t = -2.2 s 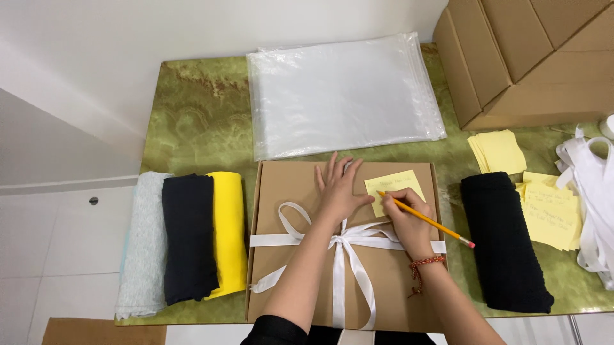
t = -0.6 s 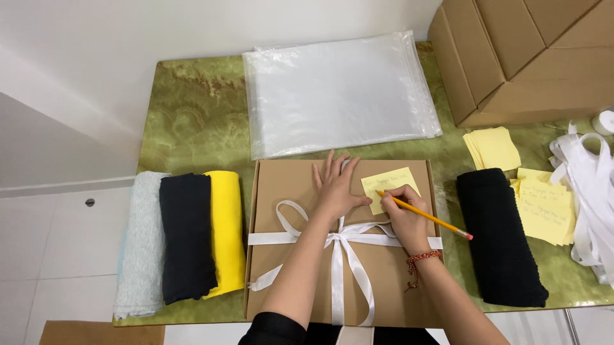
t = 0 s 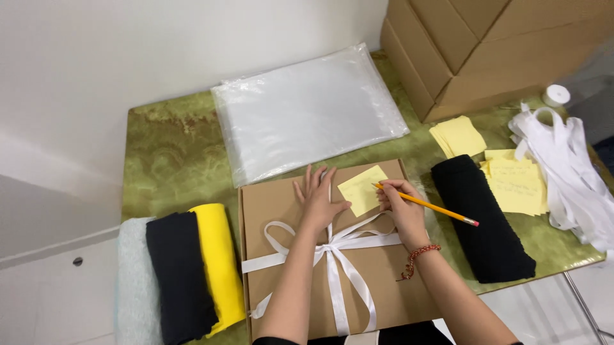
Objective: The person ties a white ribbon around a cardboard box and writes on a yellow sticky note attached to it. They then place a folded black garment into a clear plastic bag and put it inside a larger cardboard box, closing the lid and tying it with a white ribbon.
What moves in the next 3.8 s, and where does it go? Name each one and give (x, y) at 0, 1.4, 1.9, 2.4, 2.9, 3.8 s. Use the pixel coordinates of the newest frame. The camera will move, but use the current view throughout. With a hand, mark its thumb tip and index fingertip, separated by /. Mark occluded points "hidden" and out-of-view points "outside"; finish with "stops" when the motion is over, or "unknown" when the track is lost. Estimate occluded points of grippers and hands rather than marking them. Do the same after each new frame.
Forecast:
yellow pencil: (426, 204) (405, 201) (401, 203) stops
left hand: (352, 207)/(334, 168) (350, 204)/(334, 169) (351, 203)/(342, 178) stops
right hand: (385, 187)/(380, 184) (366, 195)/(365, 190) stops

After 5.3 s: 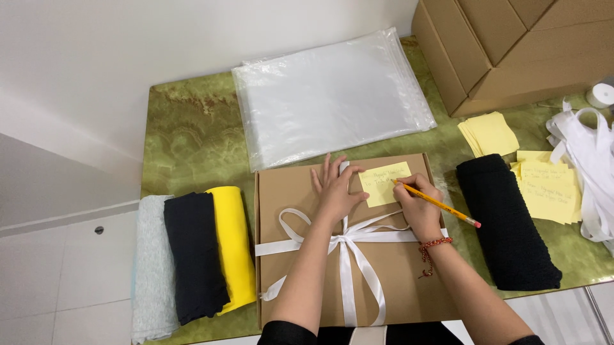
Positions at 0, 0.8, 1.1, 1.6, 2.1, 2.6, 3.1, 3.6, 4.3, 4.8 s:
yellow pencil: (436, 202) (440, 203) (443, 203) (525, 174) (523, 172) (510, 168) stops
yellow sticky note with writing: (387, 183) (387, 184) (387, 185) (389, 185) (389, 184) (362, 174) (317, 197) (325, 205) (336, 208) (331, 209)
left hand: (369, 197)/(363, 172) (369, 197)/(362, 172) (369, 198)/(362, 172) (367, 197)/(364, 174) (365, 196)/(365, 172) (340, 184)/(332, 161) (297, 208)/(293, 187) (302, 215)/(299, 187) (312, 216)/(313, 190) (307, 216)/(305, 189)
right hand: (401, 185)/(399, 180) (407, 185)/(406, 179) (409, 185)/(408, 179) (477, 163)/(467, 165) (524, 182)/(520, 204) (519, 176)/(519, 167) (394, 174)/(390, 164) (346, 176)/(341, 163) (352, 174)/(348, 163) (342, 180)/(344, 157)

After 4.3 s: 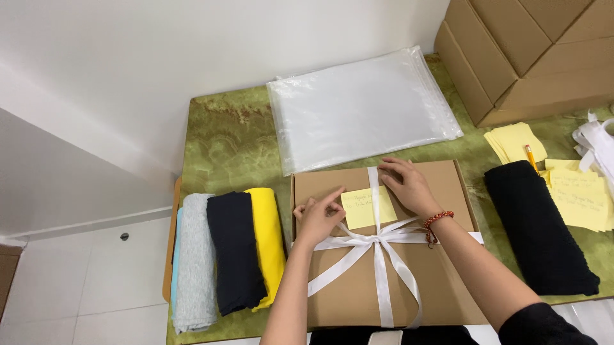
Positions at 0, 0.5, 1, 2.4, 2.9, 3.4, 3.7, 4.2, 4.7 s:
yellow sticky note with writing: (368, 207) (364, 207) (359, 206) (359, 209) (360, 207) (359, 208) (359, 208) (349, 203) (310, 99)
cardboard box with white ribbon bow: (380, 241) (380, 241) (380, 241) (380, 241) (380, 241) (380, 241) (382, 241) (378, 235) (341, 133)
left hand: (344, 215)/(344, 191) (339, 215)/(337, 189) (334, 215)/(335, 190) (335, 217)/(336, 193) (340, 215)/(333, 187) (330, 205)/(330, 188) (307, 215)/(300, 196) (292, 212)/(284, 204) (191, 187)/(188, 169)
right hand: (382, 176)/(378, 166) (373, 182)/(374, 161) (373, 184)/(376, 160) (368, 188)/(377, 161) (369, 188)/(381, 159) (429, 178)/(440, 156) (467, 204)/(469, 219) (473, 241)/(457, 225) (435, 138)/(426, 128)

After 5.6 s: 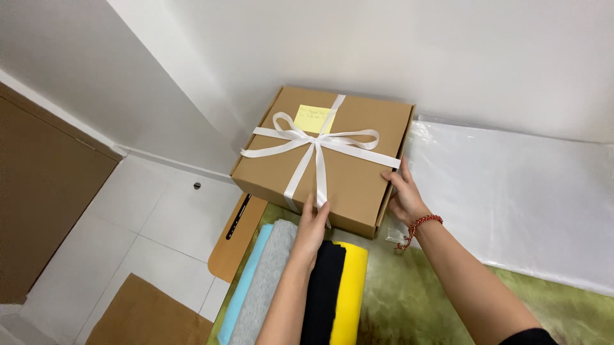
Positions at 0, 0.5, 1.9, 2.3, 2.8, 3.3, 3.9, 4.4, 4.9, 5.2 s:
clear plastic bag: (513, 196) (513, 196) (515, 227) (525, 272) (504, 282) (482, 268) (507, 293) (516, 296) (496, 280) (500, 281)
left hand: (331, 195)/(308, 188) (345, 212)/(321, 198) (500, 307)/(487, 286) (516, 275)/(500, 246) outside/(475, 312) (432, 313)/(411, 283) outside/(482, 326) outside/(464, 331) outside/(475, 335) outside/(481, 335)
right hand: (381, 169)/(401, 156) (434, 214)/(438, 199) outside outside outside outside/(545, 341) outside outside/(545, 343) outside outside

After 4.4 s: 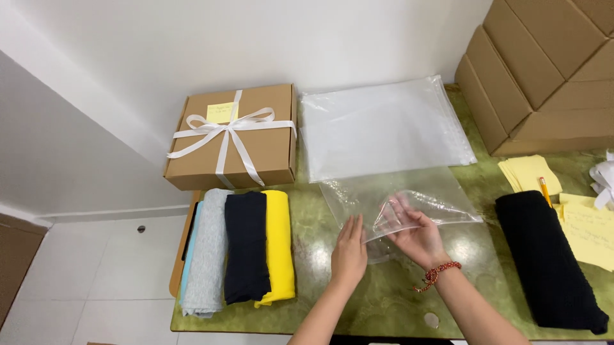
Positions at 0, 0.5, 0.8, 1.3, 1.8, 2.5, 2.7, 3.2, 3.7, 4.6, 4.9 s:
clear plastic bag: (384, 180) (380, 179) (382, 178) (380, 181) (382, 180) (385, 169) (381, 160) (372, 141) (379, 169) (381, 199) (381, 191)
rolled black garment: (549, 261) (531, 262) (519, 270) (503, 280) (452, 284) (382, 168) (372, 151) (356, 124) (362, 148) stops
left hand: (364, 235)/(359, 215) (377, 241)/(371, 219) (380, 240)/(374, 217) (384, 229)/(377, 213) (383, 227)/(382, 205) (397, 236)/(403, 204) (392, 229)/(398, 196) (391, 219)/(381, 190) (347, 225)/(327, 218) (340, 252)/(328, 254) (347, 196)/(329, 178)
right hand: (407, 212)/(398, 195) (536, 221)/(555, 221) (523, 241)/(533, 256) (478, 257)/(500, 255) (425, 273)/(437, 241) (389, 152)/(394, 167) (376, 135)/(378, 153) (356, 121)/(370, 136) (402, 228)/(395, 221) (472, 260)/(482, 269) (434, 175)/(440, 161)

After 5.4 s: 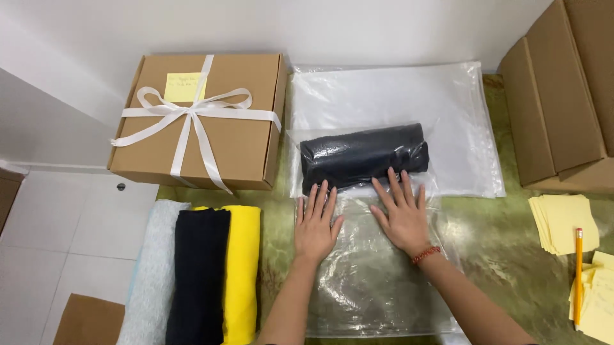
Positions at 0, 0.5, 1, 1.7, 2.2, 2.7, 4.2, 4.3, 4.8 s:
clear plastic bag: (372, 220) (371, 223) (375, 227) (373, 224) (375, 174) (376, 247) (379, 293) (380, 291) (380, 281)
rolled black garment: (364, 157) (364, 157) (364, 157) (364, 157) (360, 156) (369, 226) (375, 269) stops
left hand: (344, 216)/(336, 188) (346, 232)/(339, 205) (359, 272)/(343, 243) (299, 210)/(295, 207) (281, 140)/(282, 146) (283, 278)/(287, 288) (305, 255)/(297, 245) (312, 246)/(297, 237) (319, 237)/(313, 236)
right hand: (370, 207)/(371, 179) (372, 218)/(373, 194) (359, 271)/(361, 241) (439, 205)/(442, 209) (479, 138)/(473, 148) (484, 285)/(479, 295) (456, 263)/(457, 255) (442, 250)/(441, 244) (427, 240)/(430, 244)

